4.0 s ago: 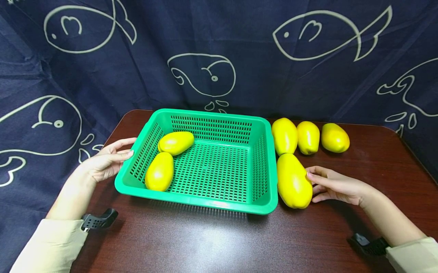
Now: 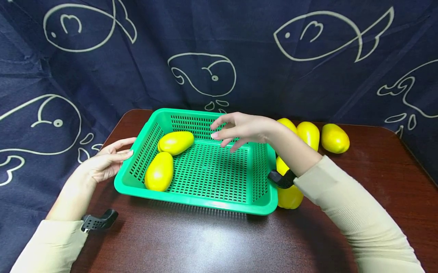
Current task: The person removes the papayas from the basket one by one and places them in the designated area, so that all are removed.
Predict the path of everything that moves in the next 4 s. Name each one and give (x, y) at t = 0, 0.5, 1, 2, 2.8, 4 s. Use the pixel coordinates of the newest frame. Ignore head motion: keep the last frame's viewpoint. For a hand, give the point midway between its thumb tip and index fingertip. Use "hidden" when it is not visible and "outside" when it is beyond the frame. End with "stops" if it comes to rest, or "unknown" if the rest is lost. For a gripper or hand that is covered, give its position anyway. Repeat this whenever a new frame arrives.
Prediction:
yellow papaya: (159, 172) (159, 172) (159, 172) (158, 171) (152, 169) (154, 157)
right hand: (216, 134) (200, 143) (180, 155) (163, 171) (154, 165) (158, 150)

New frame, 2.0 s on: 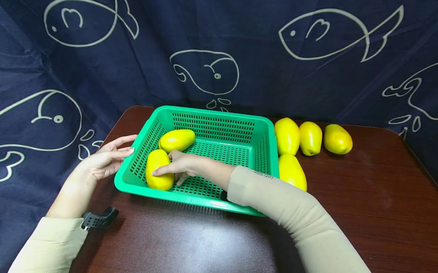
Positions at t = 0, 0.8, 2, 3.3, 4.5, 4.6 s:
yellow papaya: (159, 170) (153, 167) (155, 156) (179, 142) (210, 125) (213, 124)
right hand: (164, 169) (155, 163) (159, 149) (185, 134) (216, 120) (220, 119)

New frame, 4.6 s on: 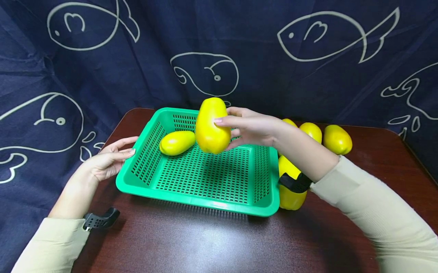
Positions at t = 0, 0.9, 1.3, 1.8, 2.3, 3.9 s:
yellow papaya: (213, 125) (236, 125) (248, 128) (258, 134) (267, 135) (286, 143)
right hand: (220, 120) (242, 120) (254, 120) (265, 127) (275, 129) (294, 138)

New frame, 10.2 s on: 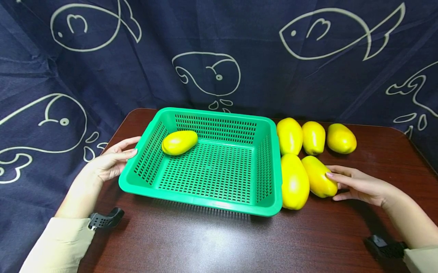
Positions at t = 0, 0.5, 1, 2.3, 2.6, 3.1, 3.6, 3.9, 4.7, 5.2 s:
right hand: (331, 172) (335, 171) (344, 165) (343, 151) (340, 147) (329, 139) (309, 130) (296, 122) (259, 116) (243, 115)

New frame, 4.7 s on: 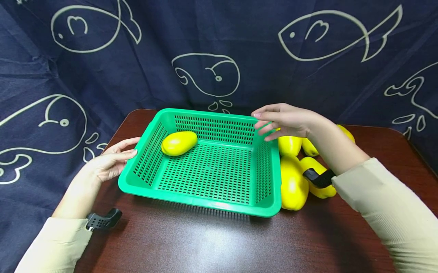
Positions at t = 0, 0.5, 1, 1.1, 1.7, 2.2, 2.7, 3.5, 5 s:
yellow papaya: (179, 143) (179, 143) (179, 143) (179, 143) (179, 143) (179, 143) (179, 143) (173, 147) (159, 153)
right hand: (258, 116) (242, 115) (228, 118) (225, 119) (205, 128) (200, 135) (194, 142) (179, 148) (161, 149)

